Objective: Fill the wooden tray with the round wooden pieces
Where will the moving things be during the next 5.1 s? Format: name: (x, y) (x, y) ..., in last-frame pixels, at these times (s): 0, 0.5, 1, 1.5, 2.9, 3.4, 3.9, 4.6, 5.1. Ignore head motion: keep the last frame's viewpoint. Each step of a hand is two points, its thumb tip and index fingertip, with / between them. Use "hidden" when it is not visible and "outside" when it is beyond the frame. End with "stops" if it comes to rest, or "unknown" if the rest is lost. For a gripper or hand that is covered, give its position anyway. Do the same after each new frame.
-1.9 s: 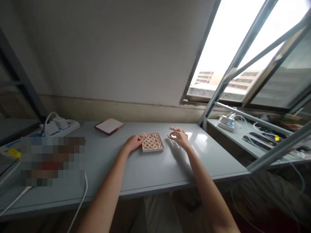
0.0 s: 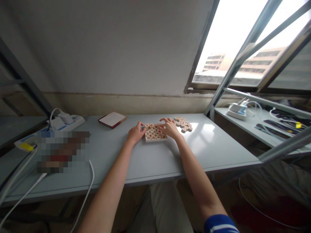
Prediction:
round wooden piece: hidden hidden hidden hidden hidden hidden (171, 121) (162, 125) (161, 126)
right hand: (158, 127)/(158, 128) (154, 128)/(151, 124) (155, 127)/(153, 122) (178, 124)/(176, 124) (166, 121)/(166, 120) (174, 122)/(172, 121) (173, 122)/(171, 122) (161, 125)/(163, 124) (161, 126)/(163, 122)

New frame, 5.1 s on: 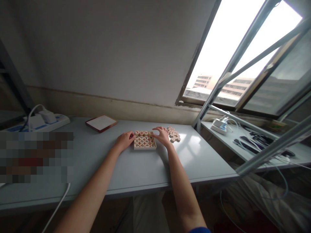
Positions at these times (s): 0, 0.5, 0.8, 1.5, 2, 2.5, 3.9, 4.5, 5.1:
round wooden piece: hidden hidden hidden (160, 132) (140, 134) (137, 136) stops
round wooden piece: hidden hidden hidden hidden hidden hidden hidden (166, 136) (149, 135)
right hand: (152, 134)/(153, 130) (151, 133)/(152, 130) (165, 129)/(167, 124) (162, 132)/(161, 130) (141, 136)/(140, 133) (162, 132)/(162, 130) (142, 138)/(143, 134) (167, 135)/(167, 132) (148, 137)/(148, 135)

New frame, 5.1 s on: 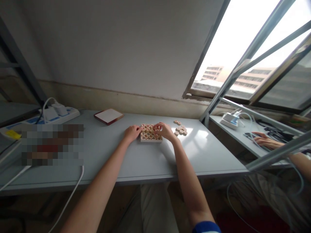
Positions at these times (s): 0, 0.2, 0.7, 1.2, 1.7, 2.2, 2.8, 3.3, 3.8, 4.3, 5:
round wooden piece: hidden hidden hidden hidden hidden hidden hidden hidden hidden (165, 126) (147, 129)
right hand: (154, 131)/(154, 128) (154, 131)/(154, 128) (173, 133)/(174, 131) unknown

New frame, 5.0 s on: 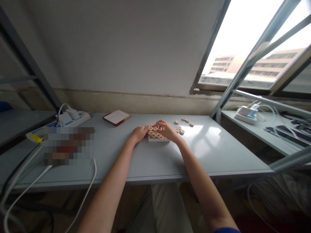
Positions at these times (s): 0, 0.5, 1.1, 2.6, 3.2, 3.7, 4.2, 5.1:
round wooden piece: hidden (173, 128) (158, 129) (156, 132) stops
round wooden piece: (176, 122) (176, 122) (176, 122) (176, 122) (174, 121) (171, 120) (167, 131) (166, 133)
left hand: (150, 126)/(147, 136) (152, 132)/(147, 137) (153, 131)/(147, 137) (155, 132)/(147, 137) (156, 135)/(147, 137) (152, 129)/(148, 135) stops
right hand: (157, 130)/(155, 127) (172, 129)/(172, 128) (159, 134)/(158, 130) (164, 133)/(163, 130) (173, 125)/(174, 119) (171, 121)/(172, 120) (168, 131)/(168, 129) (180, 131)/(180, 128)

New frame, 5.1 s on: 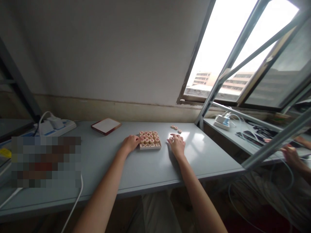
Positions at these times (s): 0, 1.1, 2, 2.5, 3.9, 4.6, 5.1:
round wooden piece: (179, 131) (179, 131) (170, 135) (166, 137) (148, 144) stops
round wooden piece: hidden (172, 127) (172, 127) (172, 127) hidden (168, 141) (154, 142)
right hand: (169, 138)/(170, 135) (144, 145)/(144, 142) (178, 132)/(178, 131) (167, 136)/(166, 134) (172, 129)/(174, 122) (169, 141)/(166, 140) (154, 146)/(153, 141)

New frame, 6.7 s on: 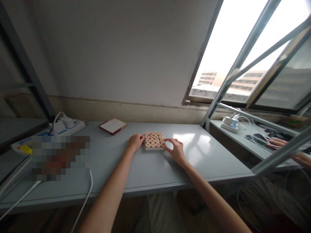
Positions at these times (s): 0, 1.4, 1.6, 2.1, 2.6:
cardboard box lid: (113, 126) (113, 126) (114, 129) (161, 127) (156, 134)
left hand: (144, 136)/(143, 140) (122, 132)/(119, 128) (123, 130)/(122, 131) (149, 127)/(150, 128) (150, 127)/(143, 121)
right hand: (164, 145)/(165, 141) (173, 149)/(172, 152) (174, 148)/(172, 151) (171, 130)/(173, 120) (164, 133)/(166, 125)

